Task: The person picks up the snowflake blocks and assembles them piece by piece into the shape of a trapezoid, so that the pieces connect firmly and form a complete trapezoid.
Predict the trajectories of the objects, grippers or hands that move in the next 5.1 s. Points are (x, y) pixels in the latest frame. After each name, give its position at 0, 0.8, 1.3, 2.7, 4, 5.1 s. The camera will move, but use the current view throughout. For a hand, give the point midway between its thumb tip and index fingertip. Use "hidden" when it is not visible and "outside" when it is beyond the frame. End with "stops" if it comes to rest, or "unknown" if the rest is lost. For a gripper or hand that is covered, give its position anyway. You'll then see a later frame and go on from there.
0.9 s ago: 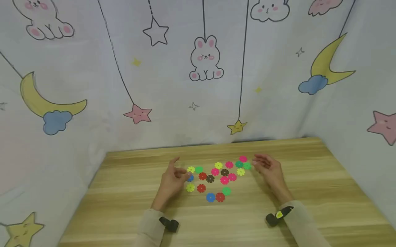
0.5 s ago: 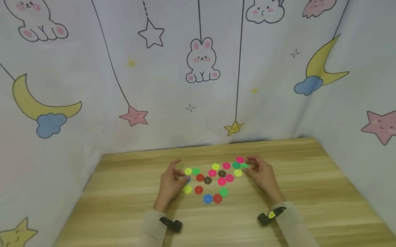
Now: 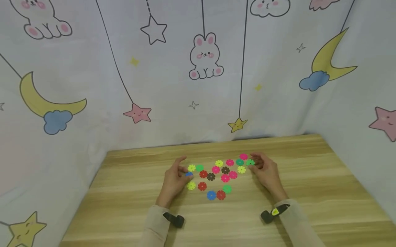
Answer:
blue snowflake block: (189, 174) (193, 172) (198, 169) (215, 156) (215, 157) (209, 154)
light green snowflake block: (250, 162) (247, 159) (240, 161) (225, 155) (223, 156) (217, 153)
left hand: (186, 165) (192, 169) (196, 166) (210, 153) (212, 155) (205, 152)
right hand: (246, 159) (244, 157) (238, 158) (223, 152) (225, 151) (237, 162)

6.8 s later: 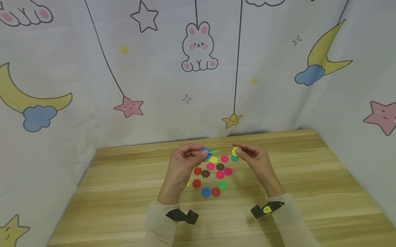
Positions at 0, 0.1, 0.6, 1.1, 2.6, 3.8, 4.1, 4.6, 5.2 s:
blue snowflake block: (206, 153) (207, 153) (210, 154) (212, 155) (215, 155) (215, 155) (213, 155) (209, 152) (207, 151)
light green snowflake block: (214, 152) (215, 152) (217, 153) (221, 154) (223, 155) (223, 155) (221, 155) (218, 153) (215, 152)
yellow snowflake block: (236, 151) (236, 150) (234, 150) (230, 152) (230, 153) (228, 153) (227, 153) (224, 151) (222, 149)
left hand: (203, 150) (204, 151) (206, 152) (208, 153) (212, 153) (213, 153) (211, 152) (207, 151) (204, 150)
right hand: (231, 147) (231, 146) (230, 147) (226, 149) (225, 150) (224, 152) (224, 150) (240, 145) (232, 155)

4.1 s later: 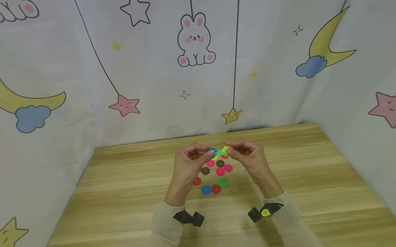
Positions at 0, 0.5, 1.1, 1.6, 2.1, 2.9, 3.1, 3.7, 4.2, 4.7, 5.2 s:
blue snowflake block: (212, 152) (208, 150) (206, 149) (205, 149) (205, 150) (204, 150) (204, 150) (204, 151) (206, 153) stops
light green snowflake block: (220, 152) (216, 150) (214, 149) (213, 149) (213, 150) (213, 149) (212, 150) (212, 150) (214, 151) stops
dark green snowflake block: (235, 155) (235, 155) (234, 155) (236, 158) (236, 157) (235, 154) (235, 152) (234, 147) (233, 147) stops
left hand: (210, 150) (205, 148) (203, 148) (202, 147) (202, 148) (201, 148) (201, 148) (201, 148) (203, 149) stops
right hand: (223, 147) (239, 142) (232, 152) (229, 154) (229, 156) (231, 150) (231, 149) (230, 145) (229, 145) (227, 148) (227, 149)

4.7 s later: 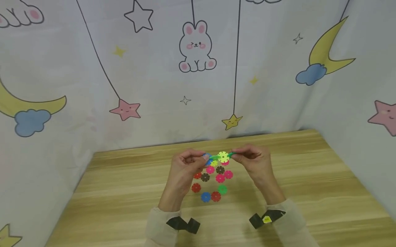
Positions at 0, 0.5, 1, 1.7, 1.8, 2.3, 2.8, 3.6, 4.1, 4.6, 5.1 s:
right hand: (228, 153) (228, 155) (226, 156) (227, 152) (228, 150) (240, 143) (237, 151) (234, 149) (234, 152) (236, 154) (233, 155)

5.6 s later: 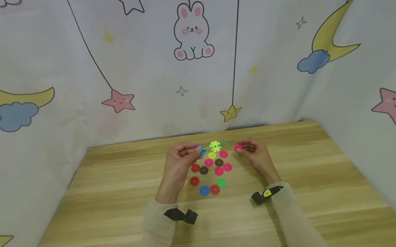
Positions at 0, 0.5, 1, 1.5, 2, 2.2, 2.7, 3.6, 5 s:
pink snowflake block: (238, 148) (240, 143) (233, 141) (230, 141) stops
pink snowflake block: (227, 167) (227, 167) (227, 167) (227, 167) (227, 167) (227, 167) (227, 167) (227, 167) (231, 155)
right hand: (232, 146) (235, 141) (229, 139) (226, 138) (226, 142) (227, 144) (227, 143) (226, 156) (227, 150)

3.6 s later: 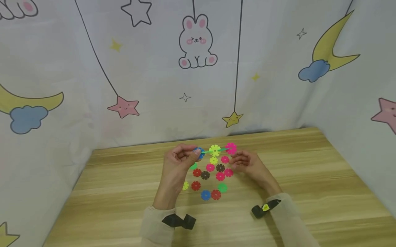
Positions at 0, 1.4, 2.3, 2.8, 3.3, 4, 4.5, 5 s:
blue snowflake block: (199, 153) (197, 154) (198, 155) (200, 155) (198, 155) (199, 156) (202, 156) (198, 162)
pink snowflake block: (229, 172) (233, 161) (239, 152) (241, 151) (239, 152) (239, 152) (241, 151) (236, 152)
right hand: (228, 161) (229, 156) (236, 151) (237, 150) (233, 153) (235, 153) (236, 152) (231, 152)

